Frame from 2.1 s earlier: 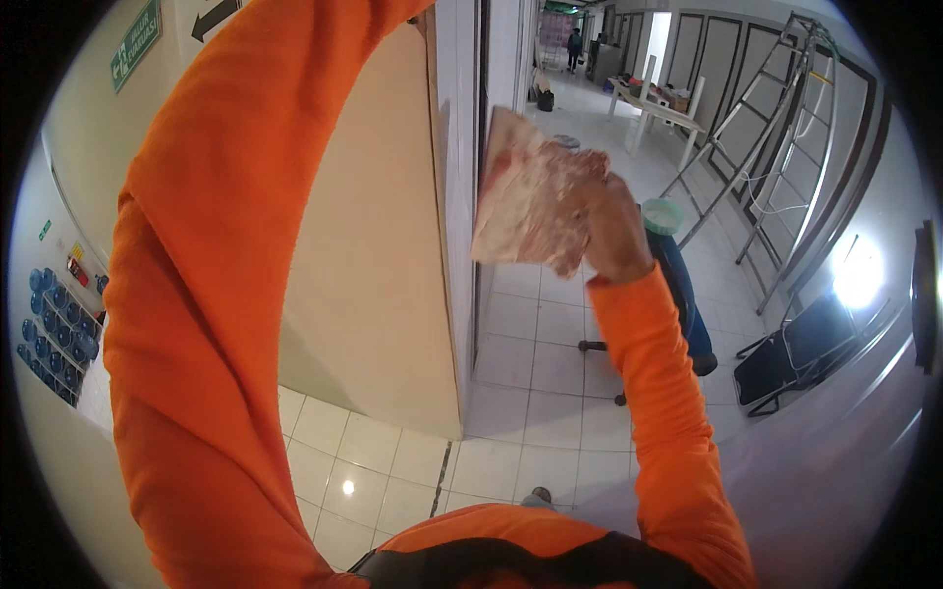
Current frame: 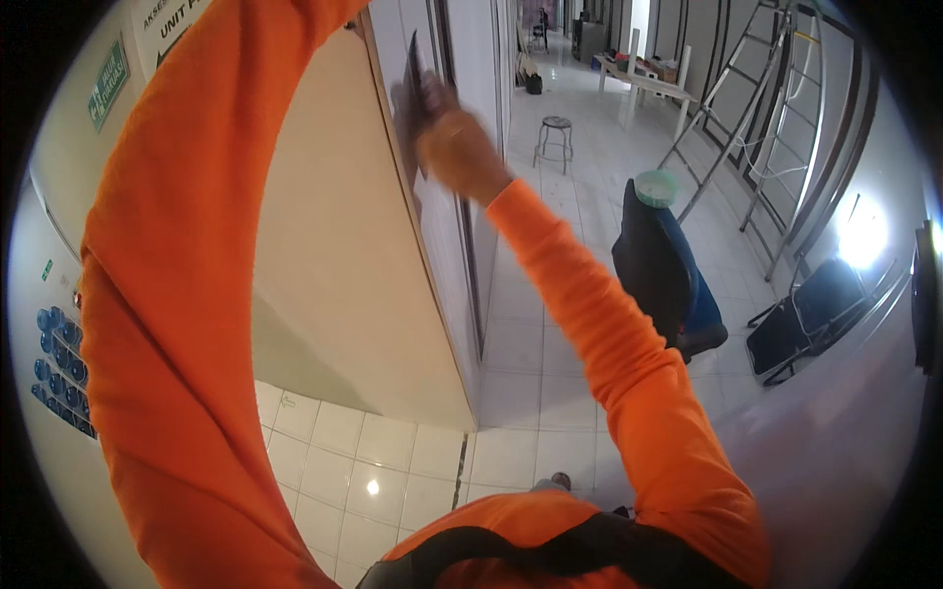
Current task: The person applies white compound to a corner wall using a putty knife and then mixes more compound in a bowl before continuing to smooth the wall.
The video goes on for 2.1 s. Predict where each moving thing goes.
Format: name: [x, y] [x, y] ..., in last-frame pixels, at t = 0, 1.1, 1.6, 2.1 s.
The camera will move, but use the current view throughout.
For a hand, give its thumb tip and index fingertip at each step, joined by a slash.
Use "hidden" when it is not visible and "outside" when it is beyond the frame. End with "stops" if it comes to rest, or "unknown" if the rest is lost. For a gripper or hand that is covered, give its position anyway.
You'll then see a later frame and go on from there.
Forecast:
wide reddish putty scraper: [420, 100] [441, 137] [484, 100] [454, 107]
right hand: [432, 122]/[438, 75] [462, 163]/[431, 139] [505, 96]/[507, 109] [491, 130]/[489, 129]

